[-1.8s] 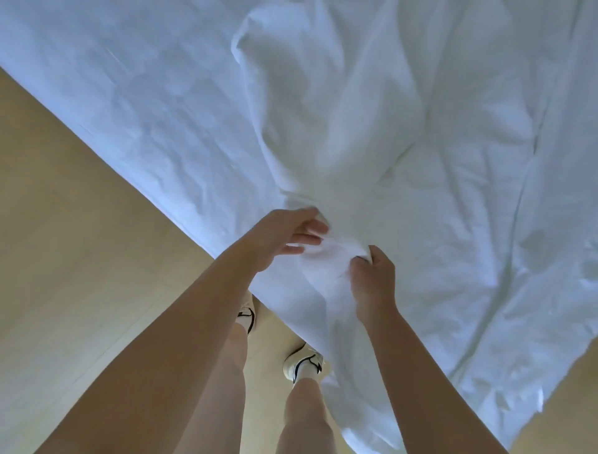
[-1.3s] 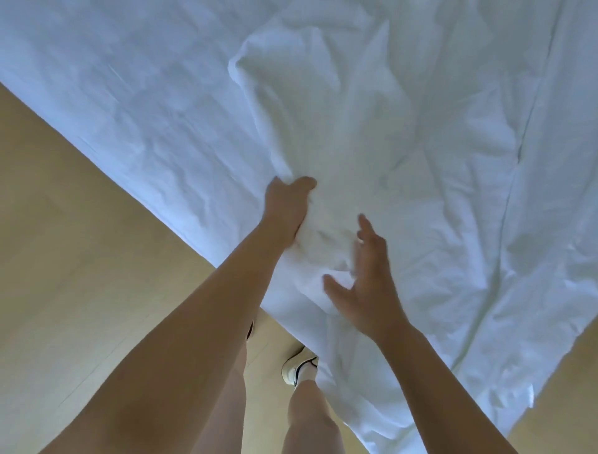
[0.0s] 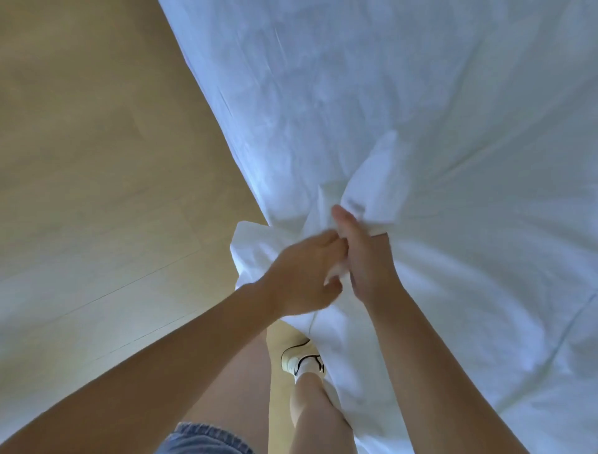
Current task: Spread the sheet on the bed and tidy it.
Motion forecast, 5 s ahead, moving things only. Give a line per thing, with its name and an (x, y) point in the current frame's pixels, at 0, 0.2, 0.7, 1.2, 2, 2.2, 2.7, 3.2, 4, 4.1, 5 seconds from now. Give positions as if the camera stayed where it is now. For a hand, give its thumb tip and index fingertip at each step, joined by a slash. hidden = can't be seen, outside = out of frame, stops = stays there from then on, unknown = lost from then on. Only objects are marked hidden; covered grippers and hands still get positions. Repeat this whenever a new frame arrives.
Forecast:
white sheet (duvet cover): (458, 253) (464, 251) (498, 262) (407, 234) (471, 374) (478, 380) outside outside outside outside (515, 430)
left hand: (332, 275)/(350, 252) (319, 228)/(320, 195) (344, 247)/(334, 248) (209, 219)/(190, 201) (427, 405)/(419, 394) outside/(436, 444) outside outside outside outside outside
right hand: (336, 210)/(334, 214) (359, 229)/(353, 216) (391, 253)/(377, 245) (274, 259)/(270, 262) outside outside outside outside outside outside outside

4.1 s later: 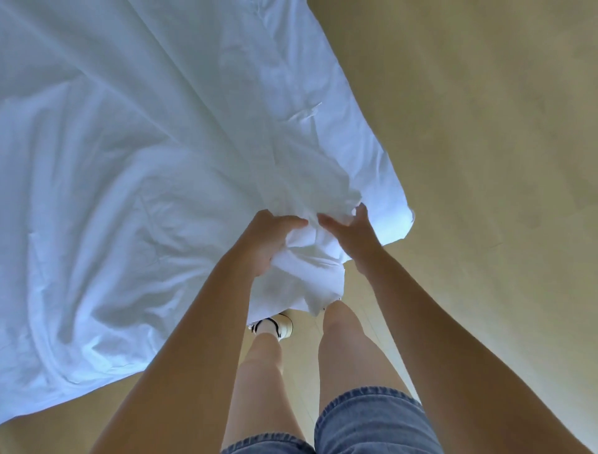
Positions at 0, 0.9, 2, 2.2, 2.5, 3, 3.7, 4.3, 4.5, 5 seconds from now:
white sheet (duvet cover): (187, 168) (199, 198) (85, 310) (11, 350) (32, 362) (33, 325) outside outside outside outside
left hand: (304, 220)/(295, 223) (273, 265)/(266, 269) (29, 434)/(35, 437) outside (36, 442)/outside outside outside outside outside outside
right hand: (322, 211)/(344, 203) (385, 253)/(382, 250) (131, 436)/(143, 425) (91, 448)/(108, 432) outside outside/(4, 452) outside outside outside outside

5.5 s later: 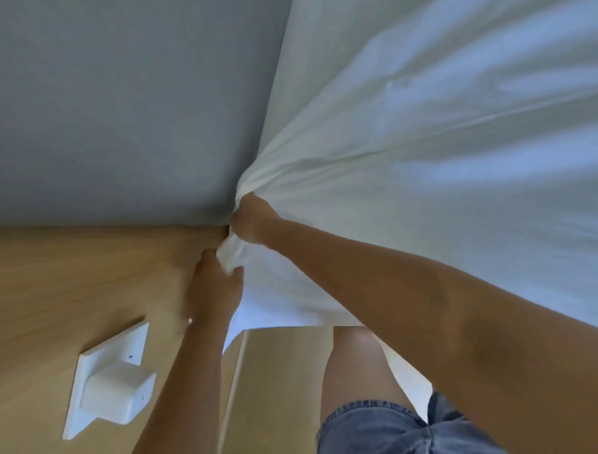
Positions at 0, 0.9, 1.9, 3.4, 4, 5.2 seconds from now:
white sheet (duvet cover): (439, 159) outside stops
left hand: (237, 260)/(219, 257) (361, 290)/(347, 273) outside outside outside outside
right hand: (241, 216)/(240, 221) (444, 301)/(437, 296) outside outside outside outside

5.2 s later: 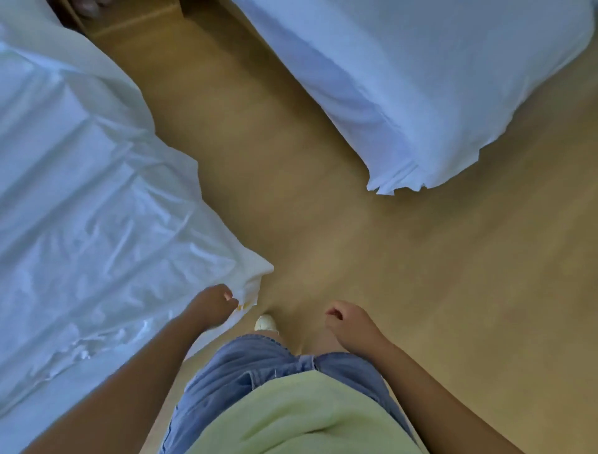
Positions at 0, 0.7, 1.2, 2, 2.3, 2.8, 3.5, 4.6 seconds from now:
white sheet (duvet cover): (84, 206) (84, 206) (84, 206) outside outside outside outside outside
left hand: (234, 297)/(230, 294) (244, 151)/(249, 158) (123, 46)/(129, 57) outside outside outside outside outside
right hand: (327, 316)/(328, 326) (268, 91)/(269, 94) (136, 10)/(140, 17) outside outside outside outside outside

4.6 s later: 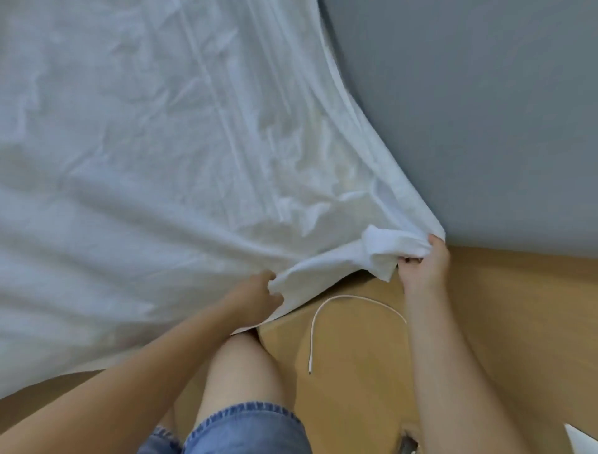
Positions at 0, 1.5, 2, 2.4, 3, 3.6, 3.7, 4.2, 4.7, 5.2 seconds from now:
white sheet (duvet cover): (178, 168) outside outside outside outside outside outside outside outside outside
left hand: (282, 292)/(275, 271) outside outside outside outside outside outside outside outside outside
right hand: (419, 236)/(415, 232) outside outside outside outside outside outside outside outside outside

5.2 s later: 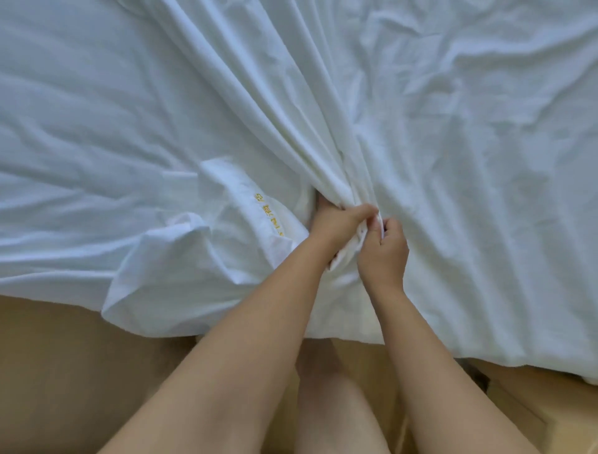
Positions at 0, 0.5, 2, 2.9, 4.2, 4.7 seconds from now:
white sheet (duvet cover): (411, 168) (430, 136) outside outside outside outside
left hand: (374, 211)/(349, 200) (380, 150)/(318, 157) (492, 288)/(460, 306) outside (481, 92)/(411, 125) outside
right hand: (377, 214)/(372, 235) (359, 188)/(383, 182) (505, 272)/(555, 260) outside (496, 159)/(533, 105) (415, 53)/outside

